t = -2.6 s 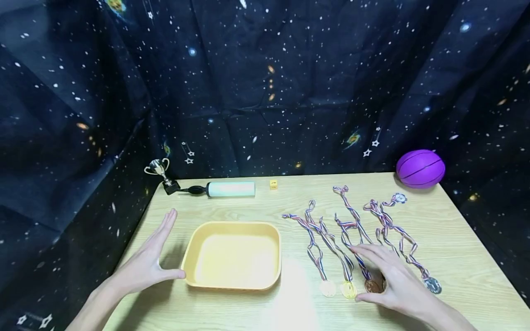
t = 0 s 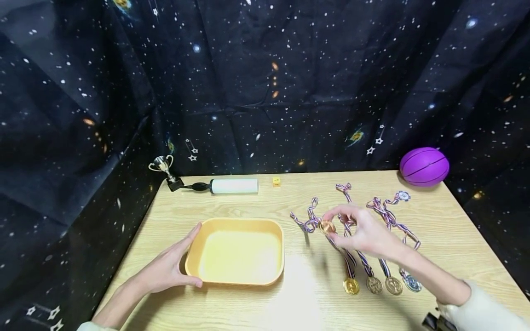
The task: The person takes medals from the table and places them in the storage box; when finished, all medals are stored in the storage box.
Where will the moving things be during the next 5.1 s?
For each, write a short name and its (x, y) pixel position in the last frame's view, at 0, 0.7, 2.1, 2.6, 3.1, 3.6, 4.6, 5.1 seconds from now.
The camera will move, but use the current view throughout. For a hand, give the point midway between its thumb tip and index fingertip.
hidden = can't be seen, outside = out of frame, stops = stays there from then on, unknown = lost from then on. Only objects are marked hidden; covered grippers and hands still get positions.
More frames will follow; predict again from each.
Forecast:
small bronze medal with striped ribbon: (328, 226) (283, 168) (217, 243) (211, 254) (209, 259) stops
right hand: (322, 228) (281, 172) (215, 241) (209, 253) (206, 259) (209, 235) (294, 203) (361, 220)

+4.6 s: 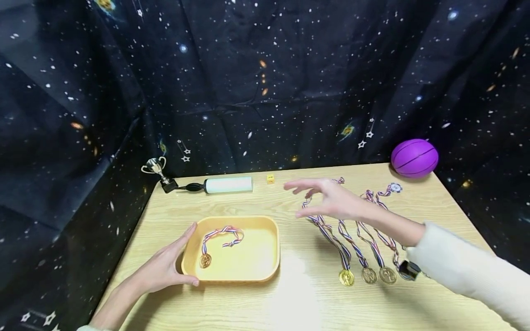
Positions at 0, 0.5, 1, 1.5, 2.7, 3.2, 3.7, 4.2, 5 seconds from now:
gold medal with striped ribbon: (346, 278) (346, 278) (346, 278) (346, 278) (346, 278) (346, 277) (344, 256) (341, 194) (286, 149)
right hand: (286, 198) (353, 213) (346, 261) (339, 274) (339, 275) (339, 273) (339, 253) (335, 195) (283, 153)

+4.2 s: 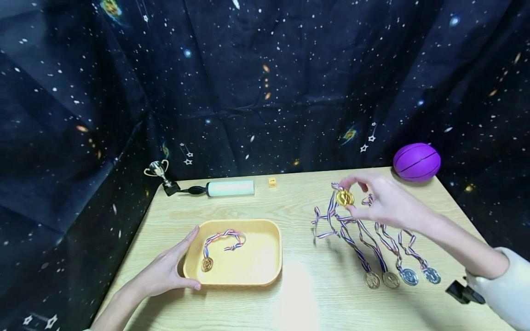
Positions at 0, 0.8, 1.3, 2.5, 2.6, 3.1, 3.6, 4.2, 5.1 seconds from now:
gold medal with striped ribbon: (344, 198) (290, 152) (246, 177) (216, 247) (216, 254) (218, 264) stops
right hand: (338, 199) (287, 156) (244, 178) (213, 245) (213, 252) (216, 260) (213, 246) (241, 203) (329, 199)

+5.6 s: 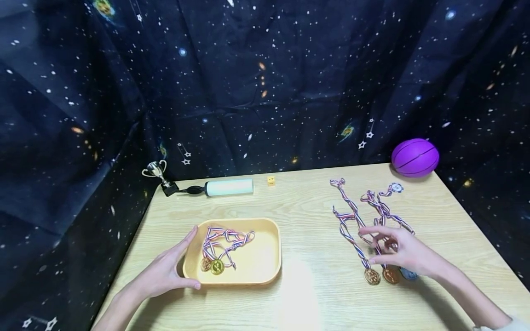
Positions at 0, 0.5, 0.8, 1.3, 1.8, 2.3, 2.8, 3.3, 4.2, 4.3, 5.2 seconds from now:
bronze medal with striped ribbon: (372, 277) (372, 277) (372, 277) (372, 279) (373, 264) (370, 230) (351, 195) (301, 183) (243, 210) (239, 214) (228, 260)
right hand: (357, 243) (361, 267) (361, 271) (362, 275) (363, 261) (362, 229) (344, 195) (296, 184) (239, 210) (235, 214) (224, 261)

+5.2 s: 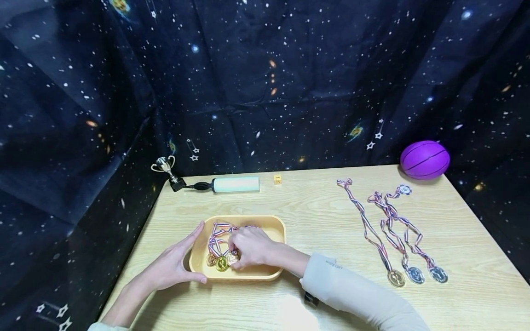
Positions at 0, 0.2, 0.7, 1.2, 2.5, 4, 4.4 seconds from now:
large bronze medal with striped ribbon: (396, 278) (396, 278) (396, 278) (396, 278) (396, 278) (402, 301) (401, 302)
right hand: (230, 257) (230, 258) (232, 232) (263, 202) (386, 255) (387, 275) (391, 292)

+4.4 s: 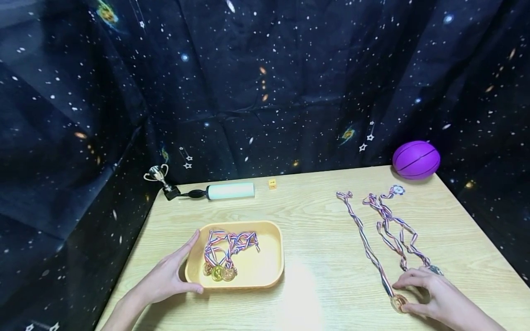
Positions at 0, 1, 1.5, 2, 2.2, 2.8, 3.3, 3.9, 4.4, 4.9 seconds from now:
large bronze medal with striped ribbon: (399, 303) (400, 283) (403, 231) (394, 185) (381, 171) (316, 148) (256, 154) (237, 189) (235, 251) (238, 263)
right hand: (389, 294) (391, 281) (393, 232) (385, 188) (373, 174) (309, 151) (251, 156) (232, 191) (230, 249) (233, 263)

